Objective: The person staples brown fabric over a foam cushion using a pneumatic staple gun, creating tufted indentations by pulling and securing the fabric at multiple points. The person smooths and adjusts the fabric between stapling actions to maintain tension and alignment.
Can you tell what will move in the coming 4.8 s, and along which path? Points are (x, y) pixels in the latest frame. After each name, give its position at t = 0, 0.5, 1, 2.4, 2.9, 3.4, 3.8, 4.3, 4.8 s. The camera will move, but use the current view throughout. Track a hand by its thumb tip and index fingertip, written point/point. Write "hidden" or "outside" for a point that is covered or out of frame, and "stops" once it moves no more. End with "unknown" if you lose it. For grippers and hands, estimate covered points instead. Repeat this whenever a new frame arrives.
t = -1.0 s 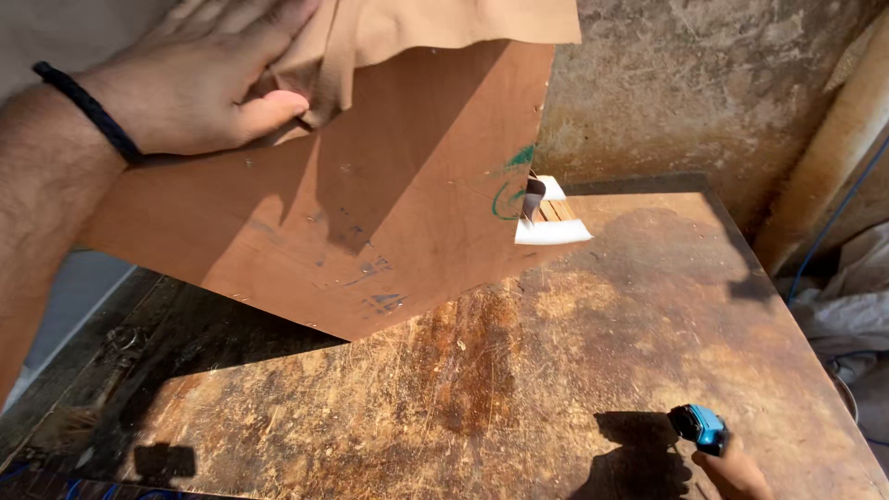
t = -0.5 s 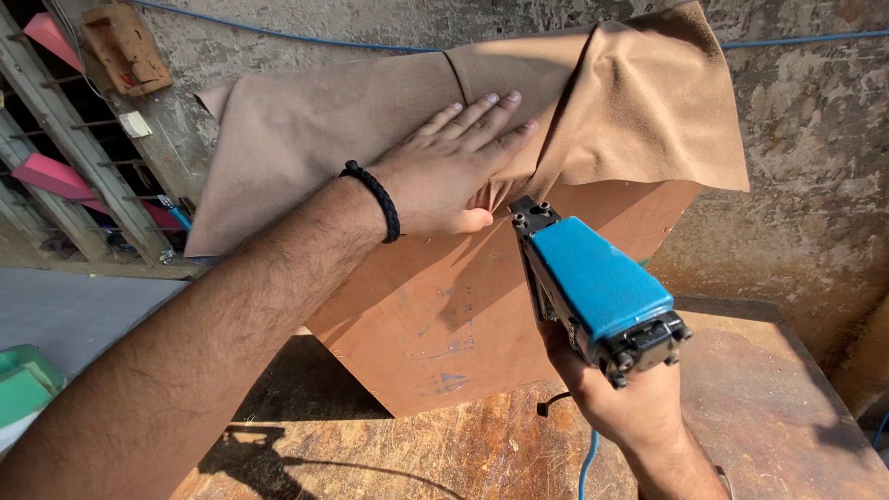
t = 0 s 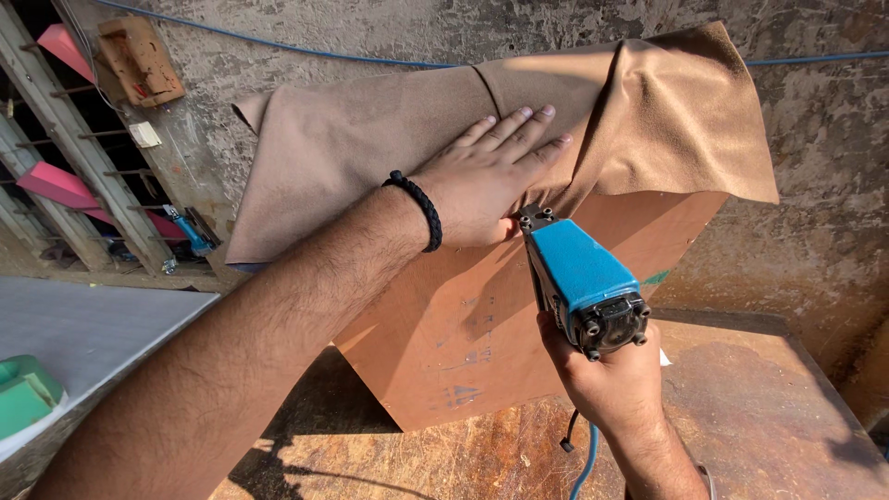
blue pneumatic staple gun: (581, 282) (592, 312) outside outside outside outside outside outside outside
brown fabric cover: (507, 139) (503, 133) (574, 317) (409, 154) hidden hidden hidden hidden hidden
plywood furniture frame: (472, 312) (480, 311) hidden (469, 321) (465, 299) (462, 280) stops
left hand: (512, 221)/(566, 133) (500, 246)/(559, 133) (552, 444)/(590, 371) (344, 141)/(335, 123) unknown
right hand: (546, 321)/(552, 312) (564, 358)/(574, 346) outside (566, 159)/(596, 142) outside outside outside outside outside

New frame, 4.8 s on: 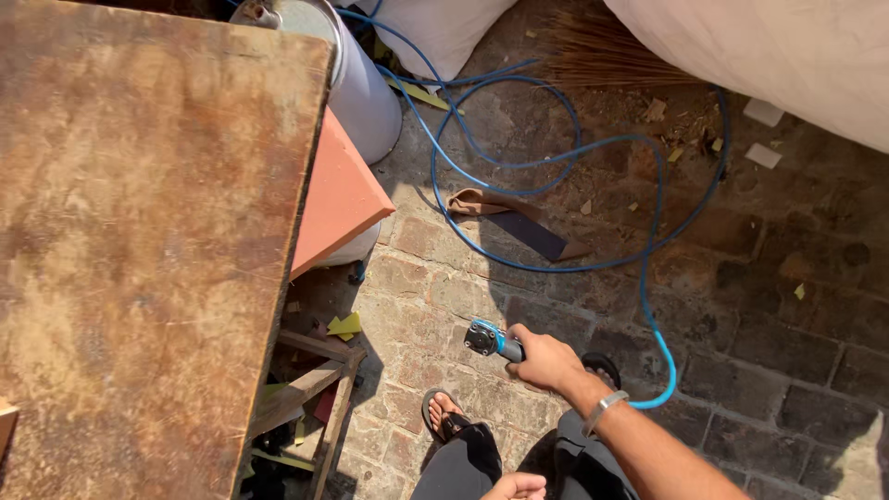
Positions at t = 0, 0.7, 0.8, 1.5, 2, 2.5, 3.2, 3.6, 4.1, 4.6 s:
blue pneumatic staple gun: (495, 342) outside outside hidden hidden hidden hidden hidden hidden hidden
right hand: (508, 369)/(509, 336) (105, 294)/outside (121, 267)/(34, 224) unknown

